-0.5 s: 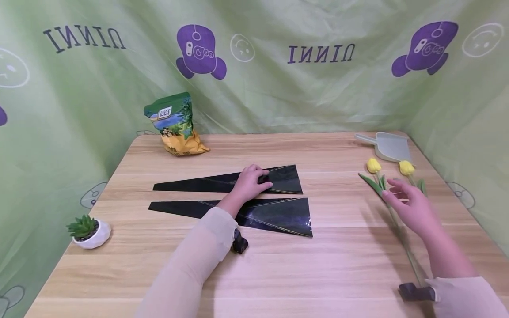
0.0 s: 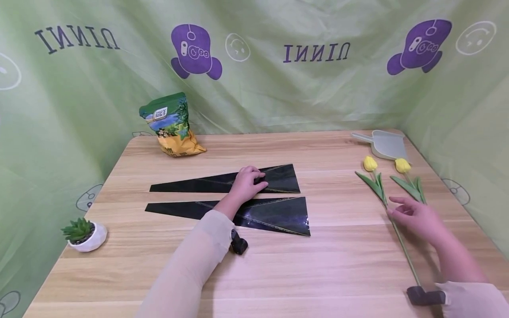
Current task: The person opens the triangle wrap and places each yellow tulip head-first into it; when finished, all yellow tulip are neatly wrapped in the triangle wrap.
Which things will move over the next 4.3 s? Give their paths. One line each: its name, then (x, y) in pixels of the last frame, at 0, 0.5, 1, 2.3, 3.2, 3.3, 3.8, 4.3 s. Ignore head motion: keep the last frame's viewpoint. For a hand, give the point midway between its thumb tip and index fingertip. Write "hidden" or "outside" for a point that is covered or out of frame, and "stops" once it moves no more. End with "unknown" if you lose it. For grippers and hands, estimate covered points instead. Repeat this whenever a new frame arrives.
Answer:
yellow tulip: (385, 203) (385, 203) (385, 203) (380, 184) (371, 178) (371, 177) (373, 158) (374, 149)
right hand: (391, 205) (390, 209) (390, 208) (382, 186) (374, 180) (373, 179) (371, 163) (368, 151)

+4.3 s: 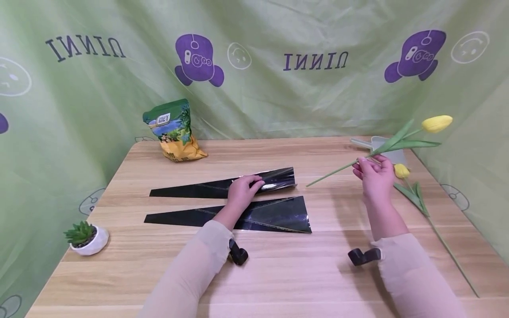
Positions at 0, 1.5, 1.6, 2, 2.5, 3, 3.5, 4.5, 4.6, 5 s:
yellow tulip: (371, 155) (310, 165) (307, 165) (302, 166) (302, 167) (297, 167) stops
right hand: (366, 156) (304, 168) (302, 168) (298, 169) (296, 170) (293, 171) (308, 163) (326, 157) stops

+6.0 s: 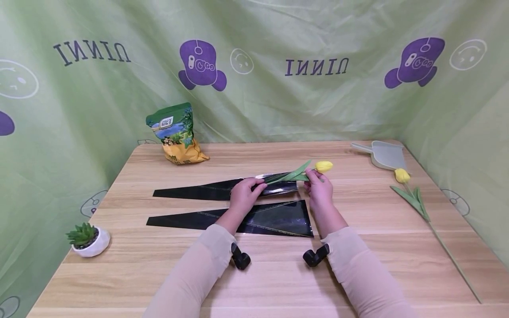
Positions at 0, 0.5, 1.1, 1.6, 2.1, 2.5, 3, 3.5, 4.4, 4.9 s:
yellow tulip: (283, 179) (283, 179) (284, 179) (283, 180) (275, 183) (267, 184) (256, 185) (250, 185) (243, 187) (239, 187)
right hand: (309, 170) (315, 167) (325, 165) (329, 166) (320, 169) (311, 172) (301, 177) (296, 180) (289, 181) (285, 181)

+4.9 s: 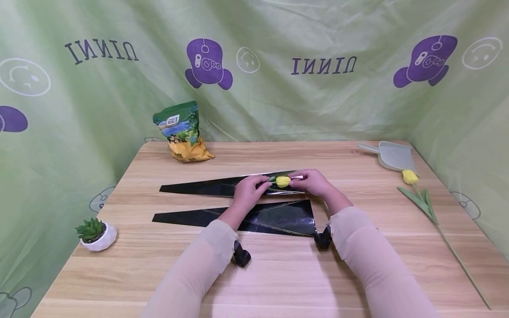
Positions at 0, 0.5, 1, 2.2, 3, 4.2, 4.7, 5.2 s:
yellow tulip: (437, 224) (437, 224) (437, 224) (437, 224) (437, 224) (435, 222) (412, 209) (414, 193)
left hand: (271, 182) (271, 180) (271, 182) (295, 212) (286, 218) stops
right hand: (289, 181) (302, 179) (327, 183) (435, 219) (448, 235) (443, 230) (419, 219) (417, 206)

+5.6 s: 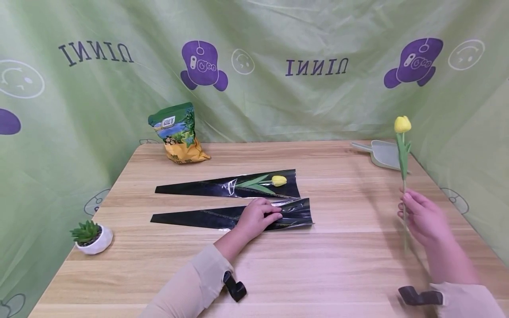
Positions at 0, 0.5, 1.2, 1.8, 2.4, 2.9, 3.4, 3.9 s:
yellow tulip: (404, 180) (396, 173) (384, 178) (349, 187) (334, 195) (328, 197) (321, 198) (320, 197)
right hand: (404, 194) (389, 185) (371, 185) (337, 193) (322, 201) (317, 203) (311, 204) (310, 202)

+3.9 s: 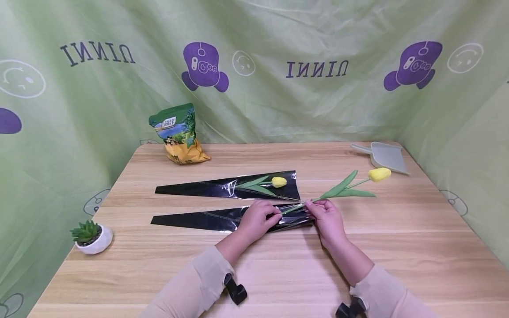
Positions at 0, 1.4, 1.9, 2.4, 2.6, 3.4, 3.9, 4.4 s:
yellow tulip: (320, 199) (322, 201) (317, 204) (302, 207) (298, 207) (295, 209) (294, 210) (292, 212)
right hand: (310, 203) (360, 185) (353, 190) (338, 195) (332, 196) (341, 194) (356, 192) (353, 197)

